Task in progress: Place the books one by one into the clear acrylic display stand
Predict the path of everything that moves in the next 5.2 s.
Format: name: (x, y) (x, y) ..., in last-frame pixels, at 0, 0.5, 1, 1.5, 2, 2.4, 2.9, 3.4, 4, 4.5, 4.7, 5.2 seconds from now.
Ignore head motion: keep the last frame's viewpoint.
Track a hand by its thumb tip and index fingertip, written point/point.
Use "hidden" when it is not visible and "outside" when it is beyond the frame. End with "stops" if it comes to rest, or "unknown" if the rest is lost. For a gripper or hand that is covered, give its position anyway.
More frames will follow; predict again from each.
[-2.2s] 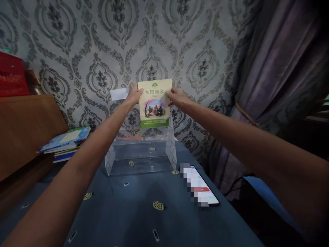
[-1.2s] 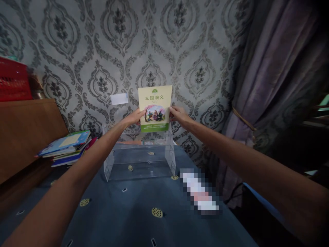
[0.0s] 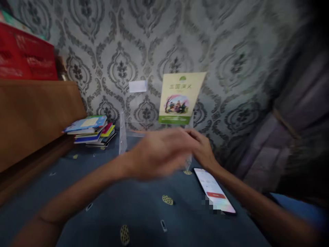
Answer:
blue fairy tale book: (86, 124) (86, 124) (85, 124) (86, 175) (108, 209) (140, 245) (138, 222) stops
left hand: (184, 151)/(190, 154) (107, 132)/(113, 126) (95, 129)/(97, 126) (85, 190)/(96, 179) outside/(123, 233) outside (116, 216)/(127, 222) (124, 203)/(128, 209) (133, 195)/(142, 186) (147, 225)/(160, 221) outside outside/(146, 239)
right hand: (183, 134)/(177, 134) (131, 190)/(127, 188) (128, 192)/(126, 192) (128, 192)/(126, 191) (136, 187)/(132, 187) (135, 198)/(130, 191) (123, 202)/(116, 190) (143, 191)/(141, 179) (155, 184)/(148, 175) (153, 187)/(147, 176) (151, 190)/(147, 176) (153, 206)/(145, 197)

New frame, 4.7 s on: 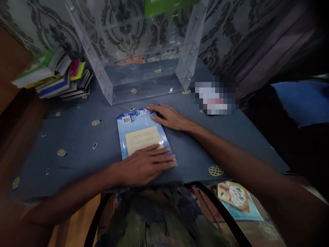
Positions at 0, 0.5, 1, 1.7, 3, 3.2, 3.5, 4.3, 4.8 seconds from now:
blue fairy tale book: (144, 140) (146, 140) (150, 170) (148, 172) (153, 130) stops
left hand: (161, 168)/(174, 162) (146, 167)/(154, 149) (136, 219)/(151, 180) (127, 186)/(149, 186) (129, 114)/(128, 113) (125, 114)/(127, 112) (129, 114)/(132, 110) stops
right hand: (152, 117)/(144, 108) (155, 128)/(146, 125) (182, 196)/(162, 169) (172, 186)/(160, 172) (166, 112)/(174, 119) (168, 111)/(169, 115) (141, 116)/(134, 113) (155, 112)/(152, 105) (161, 105)/(154, 101)

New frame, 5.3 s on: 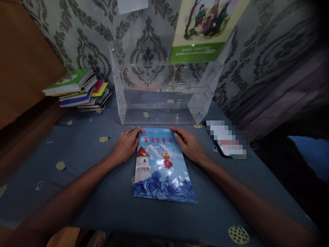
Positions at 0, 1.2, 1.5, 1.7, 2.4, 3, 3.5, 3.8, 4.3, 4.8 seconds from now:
blue fairy tale book: (161, 161) (151, 166) (153, 173) (151, 173) (152, 173) (148, 170) (155, 173) (156, 173) (151, 171) (149, 169)
left hand: (138, 137)/(142, 130) (144, 137)/(146, 133) (177, 165)/(167, 151) (180, 169)/(170, 153) (178, 163)/(171, 163) (170, 170)/(166, 164) (169, 160)/(168, 167) (169, 160)/(168, 168) (170, 170)/(167, 172) (139, 159)/(142, 152)
right hand: (175, 134)/(167, 128) (182, 135)/(173, 130) (185, 135)/(175, 130) (186, 135)/(176, 131) (195, 130)/(186, 125) (195, 132)/(184, 127) (200, 132)/(189, 125) (199, 134)/(188, 126) (189, 141)/(177, 137) (175, 149)/(169, 147)

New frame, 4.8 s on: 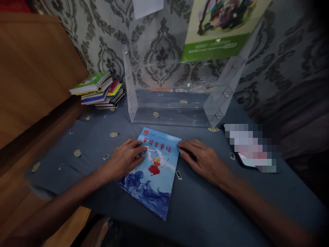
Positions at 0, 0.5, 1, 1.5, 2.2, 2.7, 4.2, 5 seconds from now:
blue fairy tale book: (153, 167) (157, 160) (156, 159) (161, 159) (158, 159) (155, 159) (159, 161) (141, 166)
left hand: (144, 156)/(148, 150) (147, 155)/(148, 148) (147, 155)/(148, 148) (170, 199)/(172, 188) (170, 201)/(172, 190) (144, 169)/(154, 155) (147, 143)/(151, 131) (159, 157)/(158, 149)
right hand: (181, 150)/(175, 148) (177, 149)/(171, 139) (190, 203)/(175, 190) (201, 204)/(186, 185) (193, 217)/(177, 204) (179, 210)/(166, 205) (166, 142)/(164, 132) (184, 141)/(177, 136)

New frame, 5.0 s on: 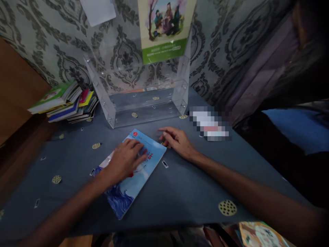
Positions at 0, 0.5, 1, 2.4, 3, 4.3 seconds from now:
blue fairy tale book: (131, 169) (129, 169) (131, 170) (140, 153) (146, 165) (141, 168)
left hand: (145, 155)/(143, 148) (154, 159)/(151, 156) (151, 154)/(146, 146) (110, 166)/(121, 157) (124, 192)/(138, 190) (120, 193)/(133, 185)
right hand: (162, 133)/(156, 131) (164, 131)/(157, 129) (162, 132)/(157, 135) (165, 158)/(157, 149) (142, 170)/(130, 163) (158, 203)/(144, 179)

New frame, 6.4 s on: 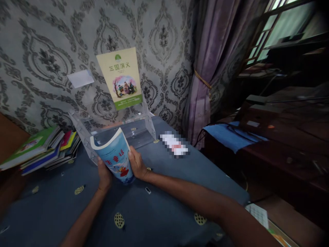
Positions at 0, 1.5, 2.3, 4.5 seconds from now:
blue fairy tale book: (116, 157) (119, 58) (122, 75) (123, 81)
left hand: (110, 153)/(130, 152) (111, 66)/(107, 66) (115, 80)/(110, 74) (108, 77)/(108, 79)
right hand: (128, 150)/(127, 156) (132, 62)/(130, 60) (133, 77)/(134, 76) unknown

